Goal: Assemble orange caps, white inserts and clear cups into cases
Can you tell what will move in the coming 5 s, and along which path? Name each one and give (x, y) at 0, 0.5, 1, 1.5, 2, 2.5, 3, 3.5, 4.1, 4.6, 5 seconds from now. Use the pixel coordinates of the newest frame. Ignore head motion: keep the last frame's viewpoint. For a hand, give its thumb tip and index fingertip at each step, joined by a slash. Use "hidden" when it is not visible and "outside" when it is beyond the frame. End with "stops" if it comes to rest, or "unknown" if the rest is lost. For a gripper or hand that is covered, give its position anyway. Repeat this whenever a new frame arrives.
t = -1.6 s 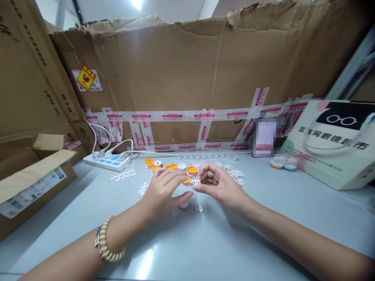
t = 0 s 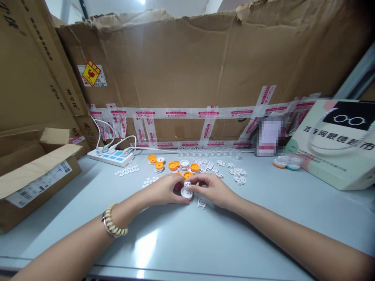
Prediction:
white slotted insert: (187, 185) (186, 187) (186, 189) (187, 189) (187, 188) (187, 188) (187, 188) (187, 186) (188, 178) (194, 165) (193, 167)
orange and white cap assembly: (187, 193) (186, 193) (186, 193) (187, 193) (187, 192) (187, 192) (186, 192) (187, 191) (188, 185) (192, 177) (190, 177)
clear plastic cup: hidden hidden hidden hidden (234, 154) (236, 154) (187, 178) (187, 183) (188, 176) (194, 164) (194, 166)
left hand: (190, 201)/(185, 191) (189, 199)/(187, 193) (189, 201)/(187, 193) (191, 200)/(183, 194) (189, 199)/(184, 195) (190, 199)/(187, 194) (190, 201)/(189, 189) (190, 200)/(188, 188) (195, 192)/(194, 186) (194, 177)/(199, 176) (197, 179)/(200, 176)
right hand: (187, 188)/(183, 186) (187, 190)/(180, 189) (187, 192)/(180, 190) (197, 204)/(201, 195) (219, 159)/(221, 161) (232, 154)/(240, 149) (188, 183)/(189, 171) (188, 191)/(183, 183) (192, 179)/(185, 172) (198, 169)/(194, 160) (194, 171)/(196, 165)

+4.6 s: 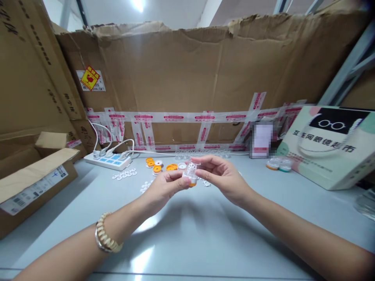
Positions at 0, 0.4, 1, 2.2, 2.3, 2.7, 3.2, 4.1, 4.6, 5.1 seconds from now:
white slotted insert: (192, 169) (191, 171) (194, 171) (192, 168) (193, 166) (191, 170) (189, 184) (189, 185) (189, 184) (192, 178)
orange and white cap assembly: (190, 180) (188, 180) (192, 183) (193, 177) (194, 176) (193, 181) (193, 194) (192, 195) (192, 194) (194, 188)
clear plastic cup: (192, 167) (192, 169) (194, 169) (192, 166) (193, 164) (192, 168) (189, 181) (188, 183) (190, 182) (192, 175)
left hand: (192, 180)/(197, 179) (195, 182)/(197, 179) (196, 182)/(200, 184) (195, 181)/(198, 173) (197, 185)/(199, 174) (188, 185)/(193, 177) (183, 179)/(193, 167) (188, 186)/(195, 181) (187, 185)/(200, 173) (191, 176)/(191, 174)
right hand: (195, 172)/(192, 163) (192, 174)/(194, 168) (194, 172)/(200, 170) (190, 184)/(185, 169) (194, 182)/(185, 168) (196, 185)/(183, 171) (197, 193)/(186, 178) (193, 190)/(189, 184) (195, 188)/(189, 180) (197, 184)/(193, 176)

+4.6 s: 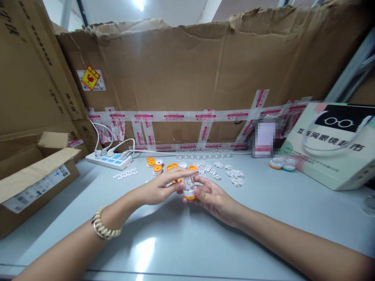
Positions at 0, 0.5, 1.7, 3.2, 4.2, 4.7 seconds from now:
white slotted insert: (189, 184) (192, 178) (277, 154) hidden hidden (302, 167)
orange and white cap assembly: (190, 194) (192, 188) (276, 163) hidden (301, 174) (301, 174)
clear plastic cup: (189, 182) (192, 176) (277, 152) hidden hidden (303, 165)
left hand: (186, 185)/(199, 172) (190, 176)/(190, 174) (189, 183)/(192, 173) (134, 190)/(140, 191) (180, 192)/(186, 192) (183, 192)/(187, 188)
right hand: (194, 188)/(189, 180) (196, 184)/(193, 176) (268, 157)/(271, 157) (261, 161)/(272, 164) (253, 162)/(259, 166) (224, 176)/(225, 180)

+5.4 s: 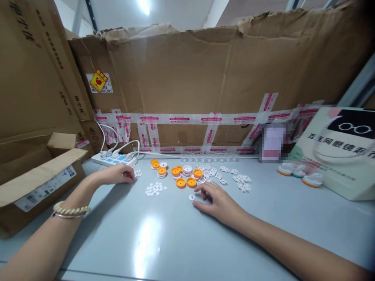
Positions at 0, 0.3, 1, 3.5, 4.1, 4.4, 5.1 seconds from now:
orange cap: (162, 170) (162, 170) (190, 191) (192, 199) stops
left hand: (133, 181)/(133, 182) (159, 171)/(157, 168) (190, 199)/(192, 188) unknown

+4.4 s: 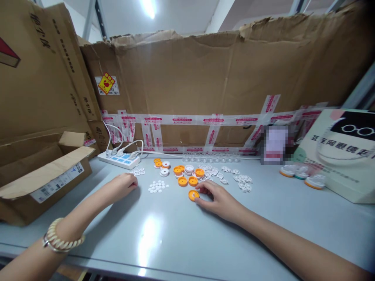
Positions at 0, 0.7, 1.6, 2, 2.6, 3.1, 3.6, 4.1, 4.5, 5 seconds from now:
small white gear: hidden (133, 178) hidden hidden hidden hidden (194, 195) (194, 195) hidden hidden
left hand: (134, 186)/(135, 190) (134, 181)/(133, 182) (193, 192)/(193, 195) (192, 192)/(193, 196) (194, 196)/(191, 199) (189, 194)/(193, 197) (189, 197)/(192, 199) (192, 199)/(194, 197) stops

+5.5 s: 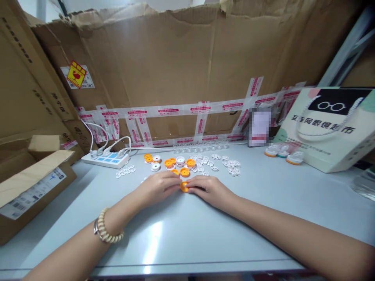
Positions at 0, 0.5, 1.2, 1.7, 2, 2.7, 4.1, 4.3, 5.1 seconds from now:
tiny white gear: hidden hidden (150, 175) (181, 186) stops
left hand: (177, 185)/(183, 183) (147, 178)/(148, 178) (147, 177)/(150, 179) (179, 185)/(181, 189) (179, 187)/(183, 191) (162, 174)/(165, 176) (151, 178)/(153, 180) (158, 175)/(159, 177) (176, 192)/(183, 191)
right hand: (188, 190)/(182, 190) (188, 191)/(185, 189) (188, 191)/(184, 183) (187, 192)/(184, 184) (187, 192)/(184, 184) (186, 192)/(182, 183) (187, 189)/(184, 184) (189, 183)/(186, 181) (190, 184)/(189, 187)

